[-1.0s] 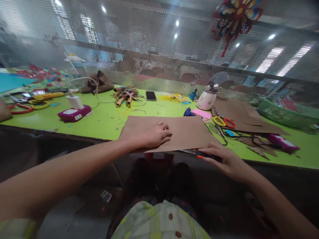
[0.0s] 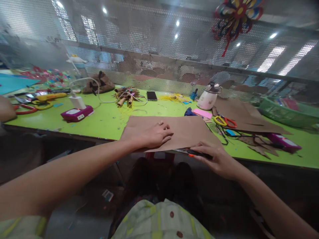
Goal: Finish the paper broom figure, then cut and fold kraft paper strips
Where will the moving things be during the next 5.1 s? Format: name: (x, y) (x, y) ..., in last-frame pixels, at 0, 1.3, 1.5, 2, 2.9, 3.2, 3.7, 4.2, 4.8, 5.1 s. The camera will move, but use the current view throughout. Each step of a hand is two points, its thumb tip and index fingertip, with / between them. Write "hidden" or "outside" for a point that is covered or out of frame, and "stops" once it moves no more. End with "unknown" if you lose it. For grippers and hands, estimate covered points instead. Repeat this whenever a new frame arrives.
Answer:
black and red utility knife: (193, 153) (178, 160) (179, 163) (164, 161) (149, 164) (147, 165) (140, 166) (131, 165) (125, 171) (123, 196)
left hand: (172, 137)/(173, 136) (171, 139)/(172, 136) (171, 139)/(173, 136) (171, 139)/(172, 136) (170, 138)/(173, 134) (145, 137)/(149, 133) (142, 141)/(148, 134) stops
right hand: (197, 157)/(189, 152) (184, 162)/(178, 159) (186, 164)/(179, 160) (172, 162)/(166, 161) (159, 165)/(153, 163) (160, 165)/(155, 163) (157, 165)/(151, 163) (147, 164)/(143, 163) (140, 170)/(133, 168) (149, 192)/(139, 193)

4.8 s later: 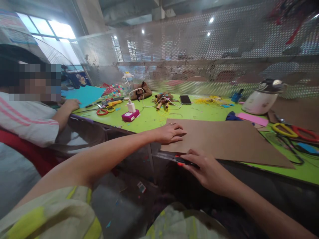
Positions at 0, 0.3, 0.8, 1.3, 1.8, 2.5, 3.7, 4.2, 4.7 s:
black and red utility knife: (181, 161) (186, 180) (315, 115) (266, 104) (265, 100) stops
large kraft paper sheet: (217, 140) (217, 140) (217, 140) (217, 140) (217, 140) (217, 140) (217, 140) (217, 140) (221, 126)
cut kraft paper piece: hidden hidden hidden hidden (206, 134) (216, 119) (218, 114) (240, 94) (231, 95)
left hand: (182, 140)/(187, 134) (182, 139)/(187, 133) (186, 134)/(185, 128) (186, 136)/(186, 124) (185, 128)/(187, 122) (191, 107)/(188, 110) (179, 95)/(176, 99) (186, 100)/(184, 103) (192, 119)/(190, 115)
right hand: (185, 165)/(178, 163) (197, 188)/(187, 185) (301, 121)/(302, 120) (257, 107)/(255, 106) (251, 112)/(248, 112) (264, 110)/(259, 116) (270, 108)/(269, 109) (289, 100)/(291, 103) (290, 100)/(294, 102)

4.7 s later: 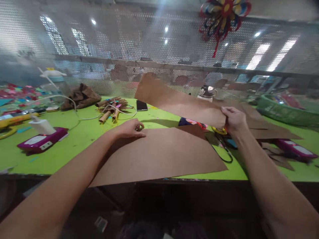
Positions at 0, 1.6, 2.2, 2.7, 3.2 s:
large kraft paper sheet: (162, 154) (165, 148) (159, 147) (158, 147) (161, 149)
cut kraft paper piece: (180, 104) (187, 108) (190, 111) (190, 110) (189, 115)
left hand: (145, 135)/(144, 129) (141, 124)/(142, 126) (139, 123)/(141, 125) (140, 125)/(140, 128) (140, 127)/(141, 128)
right hand: (220, 108)/(222, 109) (220, 109)/(221, 110) (222, 110)/(223, 111) (221, 110)/(223, 112) (218, 117)/(219, 115)

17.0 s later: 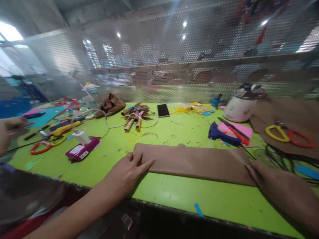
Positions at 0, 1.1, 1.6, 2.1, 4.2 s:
left hand: (133, 169)/(154, 160) (171, 198)/(176, 168) (170, 191)/(178, 166) unknown

